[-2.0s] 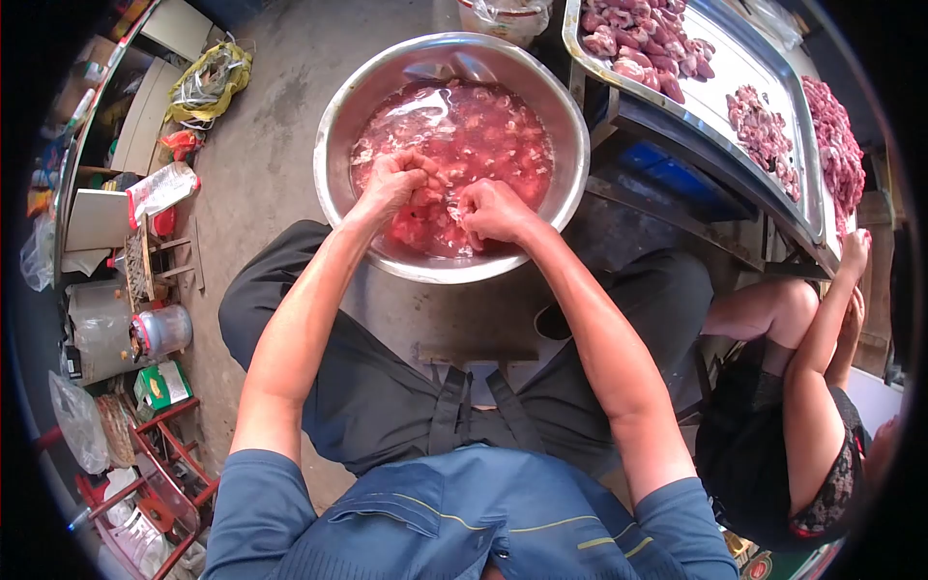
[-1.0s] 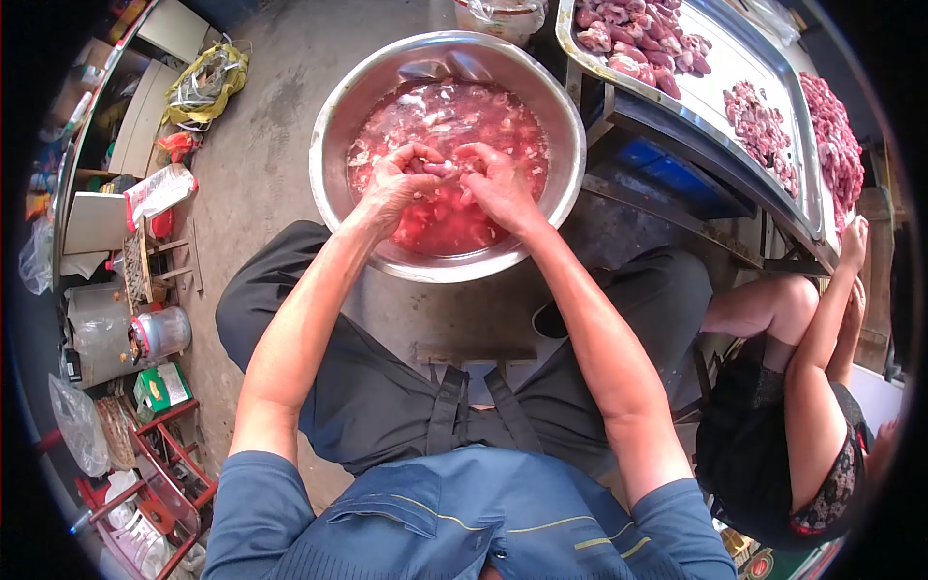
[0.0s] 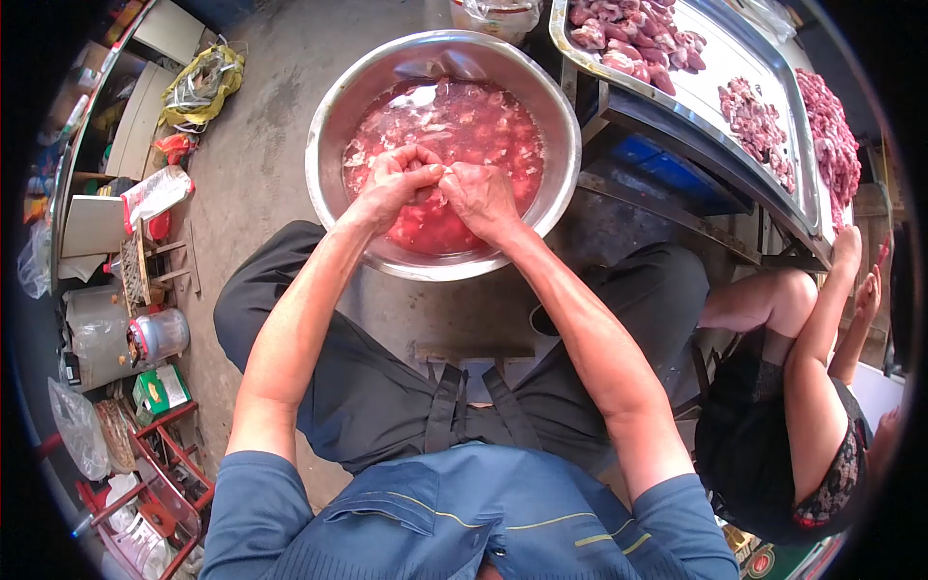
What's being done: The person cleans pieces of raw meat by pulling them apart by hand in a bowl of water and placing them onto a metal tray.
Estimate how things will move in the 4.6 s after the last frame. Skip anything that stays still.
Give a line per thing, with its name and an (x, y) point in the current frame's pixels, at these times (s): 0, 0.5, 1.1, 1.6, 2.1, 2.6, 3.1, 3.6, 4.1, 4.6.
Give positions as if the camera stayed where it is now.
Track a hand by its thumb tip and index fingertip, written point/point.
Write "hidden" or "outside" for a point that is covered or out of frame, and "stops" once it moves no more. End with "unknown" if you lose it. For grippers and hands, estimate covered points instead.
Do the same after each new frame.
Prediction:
dark red raw meat piece: (432, 174) (413, 166) (409, 172) (412, 170) hidden hidden hidden hidden hidden hidden
raw meat piece with white fat: hidden hidden hidden (462, 198) (449, 168) (445, 170) (436, 171) (435, 177) (436, 175) (428, 173)
left hand: (440, 169)/(438, 169) (414, 161)/(417, 157) (426, 174)/(422, 179) (427, 168)/(430, 172) (457, 184)/(452, 178) (438, 163)/(438, 174) (440, 164)/(441, 170) (446, 167)/(446, 170) (431, 150)/(434, 150) (433, 151)/(434, 152)
right hand: (444, 177)/(457, 188) (473, 148)/(470, 177) (486, 168)/(488, 172) (477, 203)/(475, 202) (464, 156)/(461, 151) (449, 176)/(443, 167) (443, 181)/(450, 184) (443, 180)/(454, 186) (463, 148)/(449, 166) (447, 160)/(454, 172)

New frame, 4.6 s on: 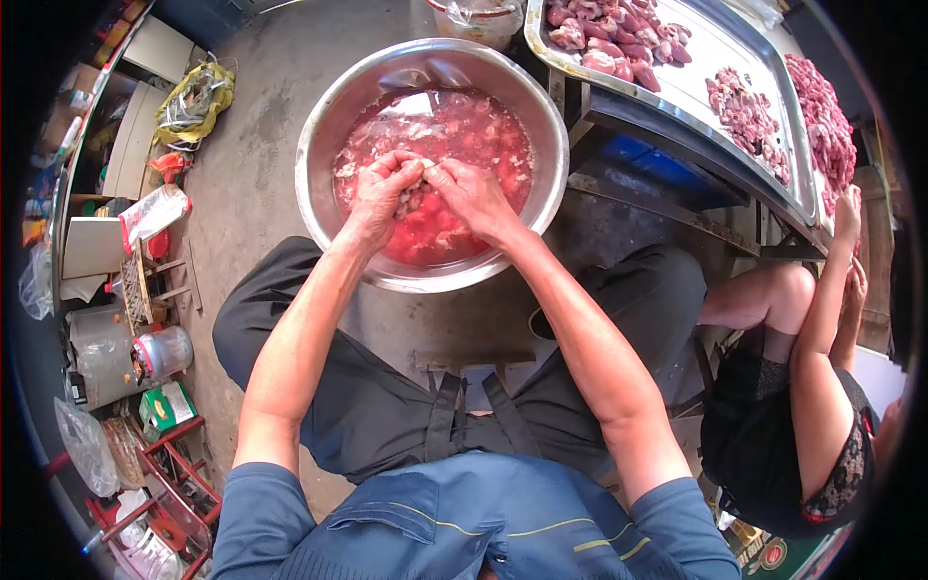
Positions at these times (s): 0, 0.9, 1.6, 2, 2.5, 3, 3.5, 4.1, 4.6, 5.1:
raw meat piece with white fat: (415, 186) (417, 191) (402, 187) (410, 196) (406, 200) (405, 198) (405, 198) (409, 196) (408, 183) outside
small fatty meat trimming: hidden (435, 171) (455, 172) (455, 174) (460, 172) (561, 87) (782, 104) hidden hidden hidden
left hand: (418, 164)/(420, 164) (422, 169)/(426, 170) (406, 161)/(405, 163) (422, 171)/(421, 170) (423, 176)/(422, 176) (423, 176)/(423, 166) (424, 178)/(424, 170) (431, 164)/(426, 168) (428, 152)/(425, 155) outside
right hand: (433, 171)/(441, 183) (433, 181)/(438, 191) (456, 170)/(455, 178) (451, 175)/(450, 172) (460, 175)/(456, 174) (575, 93)/(567, 81) (773, 106)/(777, 94) (711, 74)/(709, 58) (476, 202)/(470, 184) (454, 234)/(461, 238)

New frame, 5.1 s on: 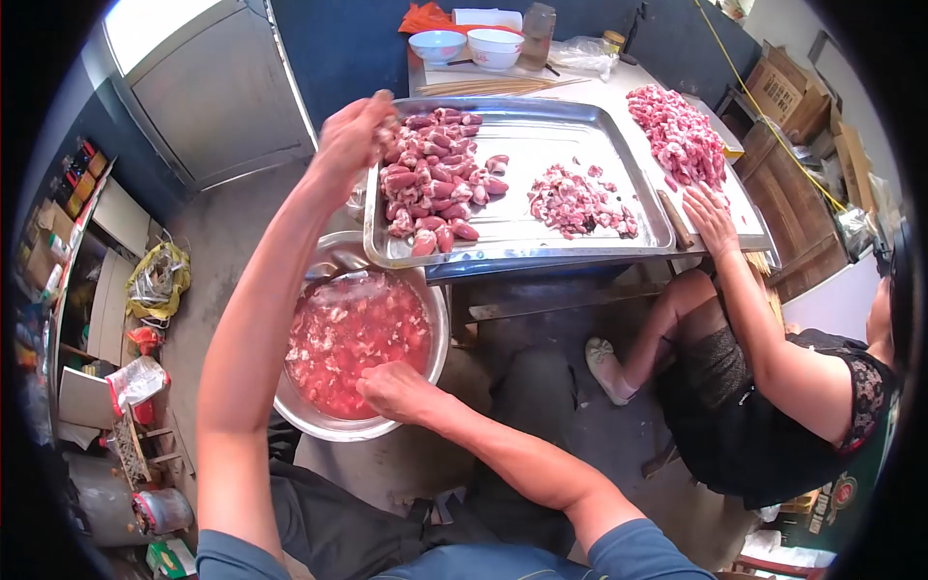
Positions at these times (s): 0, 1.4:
left hand: (387, 96)/(396, 115) (307, 341)/(313, 335)
right hand: (369, 391)/(377, 393) (369, 372)/(371, 372)

